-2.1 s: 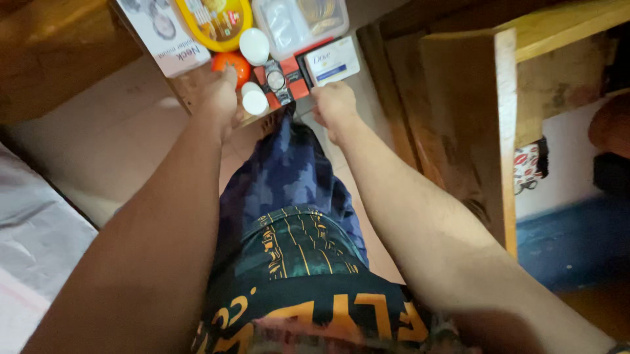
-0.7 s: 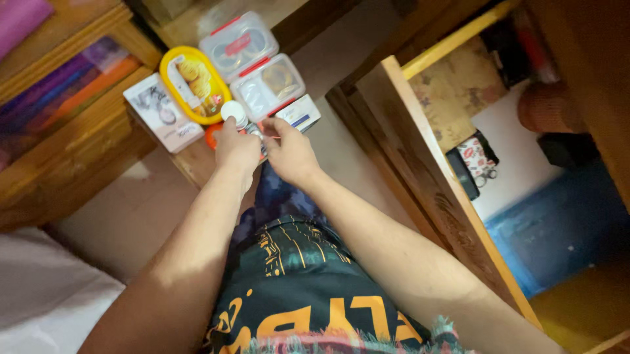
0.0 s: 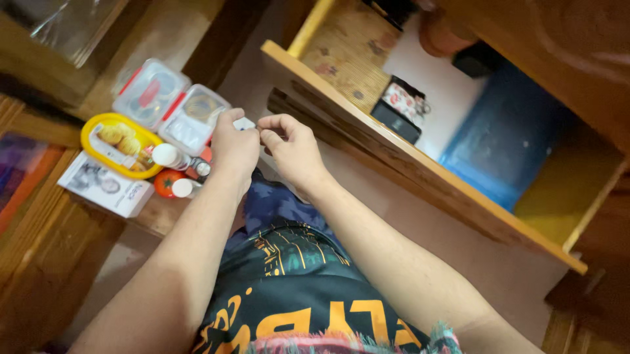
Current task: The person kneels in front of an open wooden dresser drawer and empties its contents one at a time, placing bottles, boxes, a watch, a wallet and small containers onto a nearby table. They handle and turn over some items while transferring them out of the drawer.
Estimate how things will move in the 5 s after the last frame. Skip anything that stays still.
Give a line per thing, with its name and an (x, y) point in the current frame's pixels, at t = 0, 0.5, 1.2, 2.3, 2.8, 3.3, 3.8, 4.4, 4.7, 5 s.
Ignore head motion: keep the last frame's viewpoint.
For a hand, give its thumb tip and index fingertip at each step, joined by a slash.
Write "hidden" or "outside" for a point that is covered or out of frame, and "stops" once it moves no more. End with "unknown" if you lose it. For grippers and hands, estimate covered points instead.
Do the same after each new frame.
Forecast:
black wallet with two metal snaps: (397, 122) (397, 122) (397, 122) (397, 122) (397, 122) (384, 137) (388, 131) (450, 105) (444, 95) (451, 129)
left hand: (251, 135)/(239, 111) (350, 142)/(350, 125) (443, 146)/(446, 137) (394, 102)/(393, 89) (394, 108)/(393, 91) (396, 106)/(393, 93) (394, 105)/(390, 93) (429, 76)/(439, 91) (450, 44)/(471, 69) (475, 67)/(498, 85)
right hand: (263, 132)/(258, 126) (369, 150)/(365, 143) (467, 153)/(461, 145) (409, 112)/(403, 107) (397, 132)/(391, 129) (391, 140)/(411, 119) (389, 147)/(406, 126) (481, 108)/(452, 117) (470, 97)/(463, 86) (498, 61)/(499, 45)

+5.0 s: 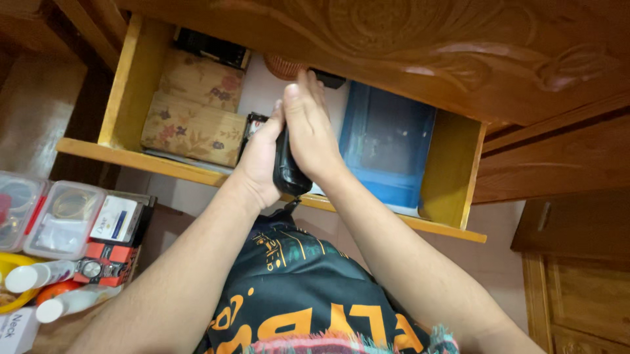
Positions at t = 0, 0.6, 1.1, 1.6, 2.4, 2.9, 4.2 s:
black wallet with two metal snaps: (287, 162) (301, 145) (290, 141) (304, 133) (270, 158) (272, 141) (276, 170)
left hand: (277, 103)/(313, 109) (296, 91)/(312, 103) (281, 84)/(300, 93) (289, 109)/(308, 117) (223, 108)/(249, 109) (235, 116)/(247, 123) (230, 155)/(278, 134)
right hand: (293, 92)/(303, 72) (329, 83)/(297, 87) (302, 117)/(305, 99) (311, 66)/(293, 84) (282, 113)/(285, 133) (303, 100)/(294, 119) (292, 186)/(288, 149)

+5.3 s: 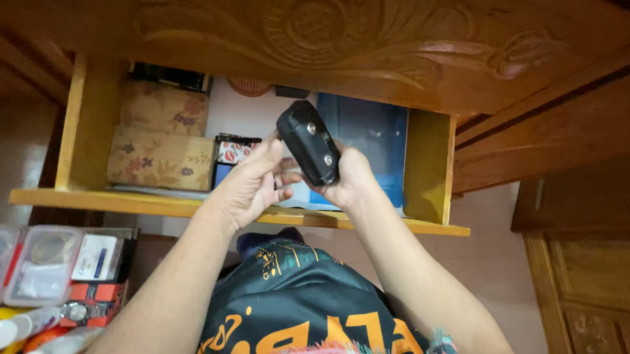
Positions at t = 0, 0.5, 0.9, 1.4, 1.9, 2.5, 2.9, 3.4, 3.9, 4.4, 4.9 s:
black wallet with two metal snaps: (309, 143) (278, 145) (284, 181) (277, 159) (264, 201) (195, 273) (131, 271) (83, 257) (78, 244) (91, 250) (91, 248)
left hand: (276, 137)/(294, 132) (264, 110)/(294, 124) (282, 127)/(311, 132) (249, 136)/(259, 118) (224, 191)/(224, 173) (152, 260)/(164, 249) (81, 283)/(103, 270) (50, 289)/(59, 273) (86, 270)/(73, 257) (105, 272)/(95, 262) (108, 268)/(98, 262)
right hand: (331, 140)/(311, 139) (295, 132)/(308, 118) (290, 113)/(309, 91) (271, 180)/(301, 137) (262, 232)/(277, 187) (197, 268)/(201, 225) (132, 257)/(146, 239) (89, 244)/(107, 230) (86, 235)/(95, 218) (106, 243)/(110, 225) (108, 242)/(109, 222)

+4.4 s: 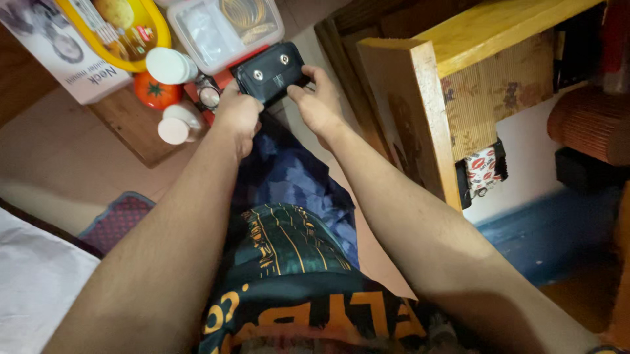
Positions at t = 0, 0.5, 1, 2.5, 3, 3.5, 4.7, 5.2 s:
black metal link wristwatch: (500, 159) (500, 159) (500, 159) (500, 159) (500, 159) (500, 159) (499, 172) (526, 231)
left hand: (259, 106)/(257, 81) (264, 104)/(258, 83) (270, 118)/(261, 97) (426, 233)/(421, 202) (498, 256)/(510, 238) (490, 217)/(500, 197) (496, 183)/(504, 170) (536, 240)/(539, 232)
right hand: (292, 90)/(303, 68) (295, 91)/(307, 65) (309, 117)/(322, 94) (468, 283)/(455, 250) (512, 280)/(501, 253) (485, 227)/(479, 214) (493, 228)/(490, 217) (528, 241)/(522, 228)

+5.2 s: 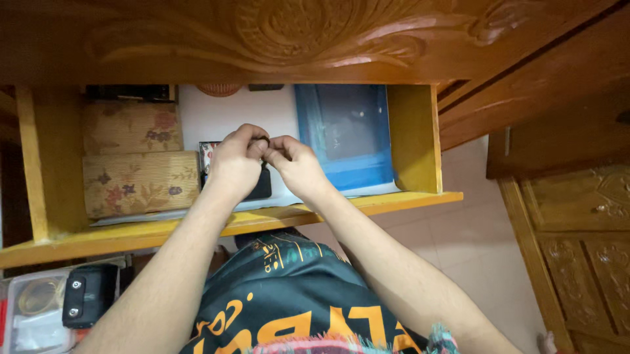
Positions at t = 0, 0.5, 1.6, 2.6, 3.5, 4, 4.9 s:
black metal link wristwatch: (264, 144) (280, 166) (287, 149) (254, 171) (250, 163) (271, 157) (263, 148)
left hand: (260, 145)/(261, 137) (275, 164)/(275, 176) (277, 145)/(287, 142) (232, 142)/(239, 140) (205, 136)/(213, 130) (266, 123)/(281, 134) (243, 124)/(258, 127)
right hand: (265, 148)/(262, 145) (289, 143)/(279, 141) (275, 157)/(271, 164) (269, 187)/(259, 199) (295, 181)/(285, 190) (274, 173)/(268, 156) (276, 153)/(275, 171)

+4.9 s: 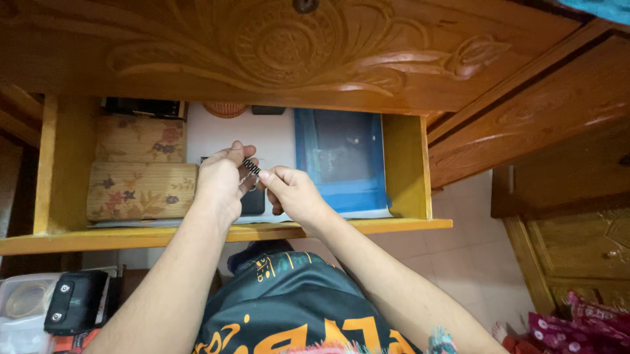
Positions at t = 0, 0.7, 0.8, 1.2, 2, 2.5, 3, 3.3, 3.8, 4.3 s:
black metal link wristwatch: (252, 167) (224, 162) (223, 161) (237, 166) (176, 215) (150, 206) (129, 193) (90, 189) (38, 197) (44, 212)
left hand: (236, 144)/(250, 149) (202, 140)/(218, 143) (200, 141)/(217, 143) (215, 158)/(230, 167) (136, 207)/(145, 197) (124, 190)/(114, 189) (100, 189)/(112, 182) (57, 196)/(97, 180) (19, 192)/(42, 181) (17, 205)/(56, 194)
right hand: (263, 172)/(261, 190) (238, 167)/(235, 175) (238, 166)/(237, 174) (245, 172)/(236, 172) (204, 215)/(218, 230) (171, 204)/(185, 217) (143, 196)/(129, 198) (104, 191)/(95, 189) (46, 202)/(58, 192) (55, 221)/(65, 225)

